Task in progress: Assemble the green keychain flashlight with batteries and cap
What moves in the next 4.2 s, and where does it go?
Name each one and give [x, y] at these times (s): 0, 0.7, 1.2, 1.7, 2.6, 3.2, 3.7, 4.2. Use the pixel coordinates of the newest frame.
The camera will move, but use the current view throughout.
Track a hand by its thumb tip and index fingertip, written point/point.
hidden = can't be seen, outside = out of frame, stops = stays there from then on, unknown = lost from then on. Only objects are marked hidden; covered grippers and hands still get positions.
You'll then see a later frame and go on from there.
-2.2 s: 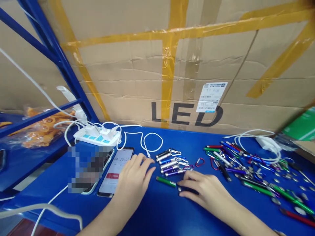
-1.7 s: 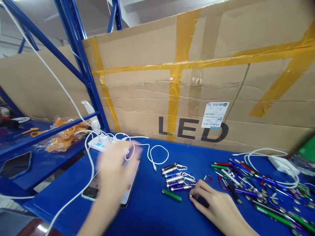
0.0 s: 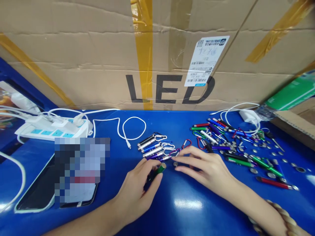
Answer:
green flashlight body: [157, 172] [159, 175] [165, 184] [167, 188] [163, 180] [163, 187] [165, 188] [155, 173]
silver flashlight end cap: [176, 164] [173, 172] [174, 186] [172, 187] [171, 180] [172, 188] [170, 186] [186, 147]
left hand: [160, 174]/[164, 169] [162, 176]/[165, 175] [168, 187]/[172, 183] [167, 191]/[172, 184] [164, 180]/[170, 185] [166, 188]/[164, 195] [163, 187]/[165, 197] [160, 173]/[168, 167]
right hand: [180, 167]/[174, 160] [177, 168]/[175, 170] [172, 186]/[175, 183] [170, 189]/[174, 190] [179, 181]/[172, 179] [172, 185]/[173, 188] [169, 183]/[177, 194] [192, 147]/[192, 146]

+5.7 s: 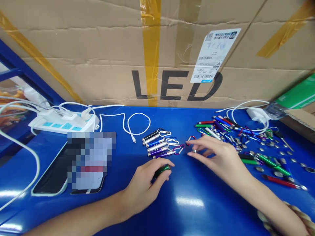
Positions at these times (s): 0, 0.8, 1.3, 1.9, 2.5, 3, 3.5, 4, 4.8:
green flashlight body: [162, 170] [163, 169] [165, 169] [167, 173] [167, 174] [168, 179] [168, 176] [166, 172] [168, 176]
silver flashlight end cap: [194, 150] [184, 157] [184, 162] [177, 171] [177, 175] [176, 180] [176, 176] [176, 172] [177, 176]
left hand: [168, 169]/[174, 166] [167, 168]/[174, 167] [167, 170]/[173, 168] [172, 175]/[174, 174] [171, 177]/[174, 176] [171, 179]/[172, 183] [171, 176]/[179, 174] [170, 172]/[175, 171] [172, 177]/[175, 178]
right hand: [191, 152]/[186, 144] [184, 162]/[179, 154] [182, 166]/[180, 161] [177, 172]/[176, 172] [176, 178]/[177, 170] [174, 181]/[178, 183] [173, 176]/[180, 183] [180, 176]/[176, 173] [176, 178]/[178, 177]

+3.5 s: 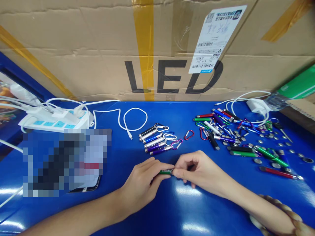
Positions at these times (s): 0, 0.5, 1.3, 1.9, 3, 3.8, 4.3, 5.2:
green flashlight body: [165, 172] [163, 168] [165, 172] [168, 180] [167, 171] [166, 168] [167, 168] [167, 174]
silver flashlight end cap: [173, 172] [173, 168] [174, 172] [179, 181] [174, 171] [174, 170] [174, 169] [173, 174]
left hand: [168, 172]/[176, 169] [167, 168]/[173, 167] [169, 173]/[172, 174] [170, 182]/[178, 176] [166, 170]/[175, 168] [168, 170]/[174, 168] [166, 169]/[172, 167] [168, 174]/[168, 179]
right hand: [170, 172]/[178, 179] [177, 172]/[173, 169] [173, 174]/[176, 173] [181, 182]/[180, 193] [173, 174]/[180, 180] [182, 170]/[177, 170] [182, 170]/[176, 171] [171, 174]/[176, 178]

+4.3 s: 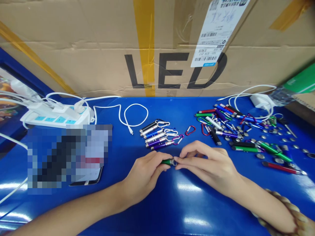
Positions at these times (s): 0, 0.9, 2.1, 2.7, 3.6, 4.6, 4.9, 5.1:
green flashlight body: [167, 162] [168, 168] [166, 165] [165, 163] [169, 168] stops
silver flashlight end cap: [175, 163] [174, 168] [172, 165] [170, 163] [177, 170] [175, 169] stops
left hand: [167, 163]/[172, 161] [169, 168]/[168, 173] [165, 167]/[173, 167] [163, 165]/[172, 162] [167, 168]/[174, 172] [169, 169]/[168, 175] [168, 167]/[167, 173] [170, 168]/[176, 164]
right hand: [183, 164]/[177, 165] [172, 168]/[177, 172] [169, 163]/[179, 169] [170, 165]/[174, 163] [187, 166]/[177, 168] [173, 168]/[175, 169] [173, 166]/[175, 168] [174, 167]/[178, 168]

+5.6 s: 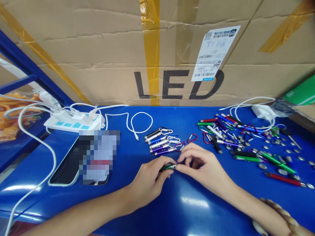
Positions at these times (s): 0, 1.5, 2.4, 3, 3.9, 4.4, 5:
green flashlight body: [167, 167] [172, 169] [168, 166] [166, 168] [163, 170] [160, 167] [159, 165]
silver flashlight end cap: [174, 167] [177, 170] [171, 166] [167, 167] [170, 171] [170, 166] [164, 164]
left hand: [170, 168]/[176, 166] [170, 171]/[179, 171] [165, 167]/[171, 170] [166, 171]/[169, 167] [168, 172]/[173, 163] [165, 169]/[170, 162] [163, 166]/[169, 167]
right hand: [175, 166]/[177, 163] [188, 167]/[182, 169] [174, 164]/[170, 165] [164, 166]/[171, 168] [164, 171]/[174, 174] [164, 165]/[175, 170] [170, 164]/[165, 168]

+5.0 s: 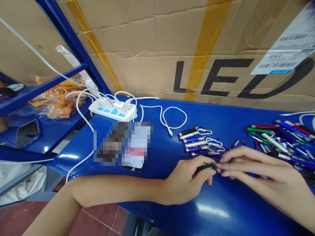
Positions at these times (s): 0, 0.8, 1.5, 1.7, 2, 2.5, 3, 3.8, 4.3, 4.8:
green flashlight body: [205, 168] [207, 170] [209, 171] [210, 174] [208, 174] [209, 173] [204, 162] [203, 160] [203, 158] [204, 157]
silver flashlight end cap: [218, 169] [227, 165] [226, 174] [227, 175] [223, 176] [226, 175] [230, 165] [258, 169] [275, 171] [275, 171]
left hand: [212, 170]/[220, 174] [218, 173]/[221, 168] [216, 173]/[225, 174] [215, 175]/[223, 177] [212, 175]/[217, 182] [217, 175]/[225, 175] [211, 162]/[218, 163] [214, 159]/[210, 158] [215, 159]/[207, 157] [214, 158]/[206, 154]
right hand: [228, 172]/[220, 174] [228, 167]/[230, 168] [221, 175]/[227, 180] [220, 177]/[223, 182] [216, 177]/[220, 181] [219, 180]/[230, 182] [209, 171]/[217, 176] [254, 165]/[251, 167] [284, 138]/[285, 133] [296, 134]/[296, 132]

